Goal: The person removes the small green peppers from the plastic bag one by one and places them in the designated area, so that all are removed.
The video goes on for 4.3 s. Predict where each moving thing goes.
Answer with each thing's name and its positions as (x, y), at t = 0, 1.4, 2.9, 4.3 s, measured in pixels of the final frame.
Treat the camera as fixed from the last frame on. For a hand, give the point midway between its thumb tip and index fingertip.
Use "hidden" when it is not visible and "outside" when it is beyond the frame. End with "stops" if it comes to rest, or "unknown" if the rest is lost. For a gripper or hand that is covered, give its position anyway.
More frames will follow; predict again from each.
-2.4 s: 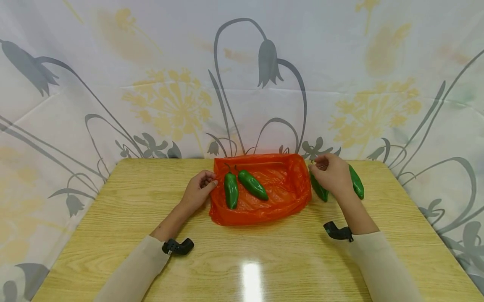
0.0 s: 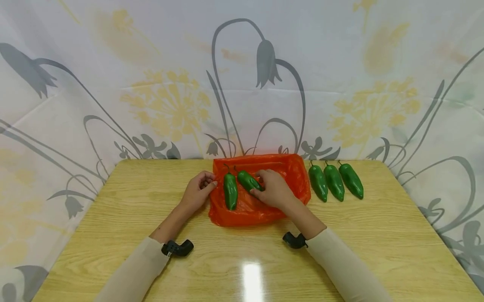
small green pepper: (250, 184) (256, 184) (285, 183) (334, 169)
right hand: (255, 184) (260, 187) (292, 187) (340, 172)

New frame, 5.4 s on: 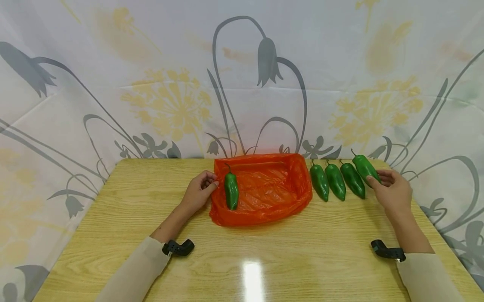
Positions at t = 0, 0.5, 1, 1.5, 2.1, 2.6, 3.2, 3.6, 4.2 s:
small green pepper: (367, 170) (369, 177) stops
right hand: (373, 173) (377, 180) (376, 182) (378, 176) (348, 168) (307, 171) (267, 179) (249, 182) (239, 186)

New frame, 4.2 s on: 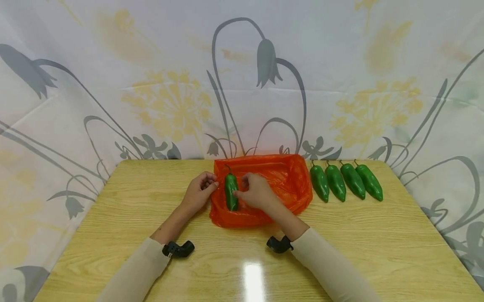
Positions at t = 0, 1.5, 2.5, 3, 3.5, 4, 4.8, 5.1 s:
small green pepper: (231, 192) (239, 190) (247, 181) (249, 176) (255, 175) (277, 174) (318, 172) (334, 170)
right hand: (239, 187) (243, 193) (251, 185) (251, 180) (258, 176) (278, 174) (320, 171) (336, 170)

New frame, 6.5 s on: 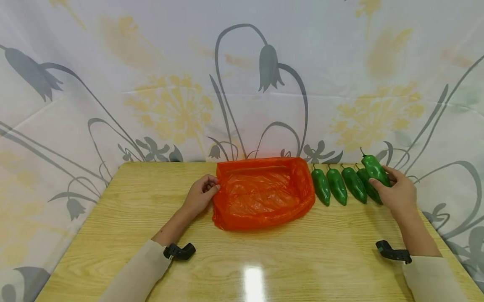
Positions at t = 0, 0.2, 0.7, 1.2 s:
small green pepper: (376, 170) (381, 173) (389, 179) (388, 182)
right hand: (378, 171) (384, 173) (394, 178) (394, 183)

